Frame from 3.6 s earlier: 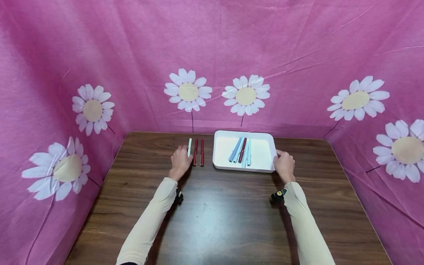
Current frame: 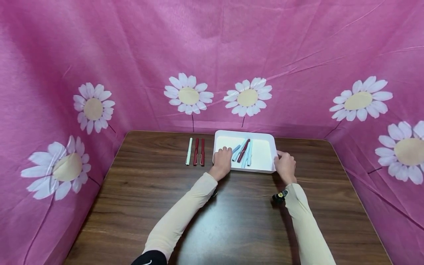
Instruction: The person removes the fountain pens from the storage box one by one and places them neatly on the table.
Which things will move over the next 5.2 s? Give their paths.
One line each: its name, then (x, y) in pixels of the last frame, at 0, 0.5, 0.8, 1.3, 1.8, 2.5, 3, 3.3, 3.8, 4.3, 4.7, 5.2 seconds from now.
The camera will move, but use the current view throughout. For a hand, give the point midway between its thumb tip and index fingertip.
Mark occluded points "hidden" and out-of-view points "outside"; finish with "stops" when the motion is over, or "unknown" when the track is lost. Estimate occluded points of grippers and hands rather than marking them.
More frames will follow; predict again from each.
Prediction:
blue fountain pen: (235, 150) (236, 148) (233, 145) (224, 143) (211, 144) (187, 145) (182, 151) stops
left hand: (233, 157) (233, 154) (231, 151) (222, 149) (211, 148) (189, 149) (184, 156) (185, 156) (184, 155) (186, 152) (197, 144) (214, 140)

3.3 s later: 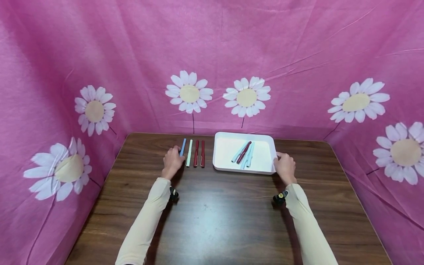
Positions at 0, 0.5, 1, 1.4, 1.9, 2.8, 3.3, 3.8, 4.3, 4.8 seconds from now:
left hand: (185, 154) (185, 153) (186, 150) (197, 142) (214, 139) (239, 148) (243, 158) (237, 162) (236, 159) (235, 159)

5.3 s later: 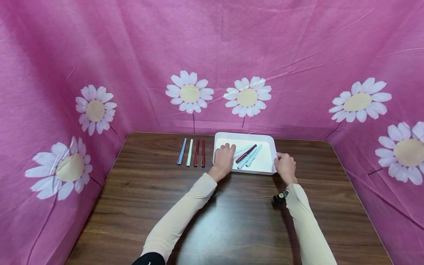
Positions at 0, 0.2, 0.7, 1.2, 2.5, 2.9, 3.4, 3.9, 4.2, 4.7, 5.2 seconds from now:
pale blue fountain pen: (242, 150) (242, 149) (238, 145) (226, 139) (188, 140) (177, 143) (176, 147) (177, 147) (177, 147) stops
left hand: (236, 153) (236, 153) (233, 149) (223, 146) (187, 147) (177, 151) (177, 154) (178, 153) (178, 153) (181, 147) (193, 143)

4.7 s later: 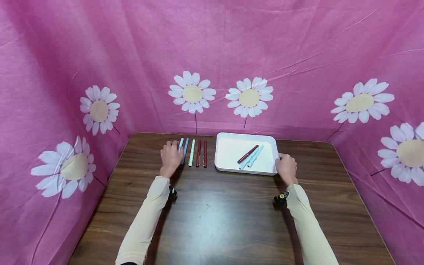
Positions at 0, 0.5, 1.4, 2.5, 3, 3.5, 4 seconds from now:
dark red fountain pen: (248, 154) (248, 154) (248, 154) (245, 152) (244, 157) (242, 159) (241, 159)
left hand: (183, 147) (195, 143) (227, 146) (247, 159) (240, 162) stops

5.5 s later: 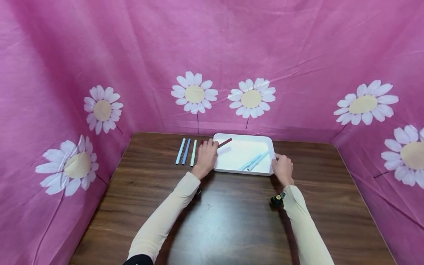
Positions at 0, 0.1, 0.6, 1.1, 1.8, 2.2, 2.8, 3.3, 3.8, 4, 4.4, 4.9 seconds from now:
dark red fountain pen: (223, 144) (221, 143) (200, 140) (181, 143) (174, 147) stops
left hand: (220, 148) (217, 148) (198, 145) (181, 148) (175, 154) (175, 153) (180, 143) (192, 141) (211, 142) (219, 143) (237, 148) (247, 156)

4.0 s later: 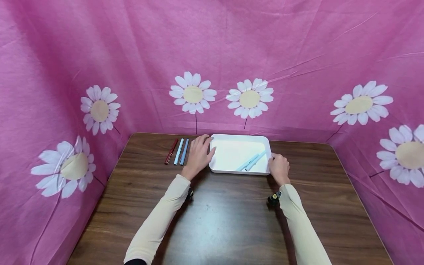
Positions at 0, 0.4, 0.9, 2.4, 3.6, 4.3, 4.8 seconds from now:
pale blue fountain pen: (248, 163) (248, 163) (248, 163) (249, 160) (238, 158) (229, 146) (216, 145)
left hand: (218, 143) (236, 148) (245, 156) (244, 164) (232, 154) (223, 150) (211, 148)

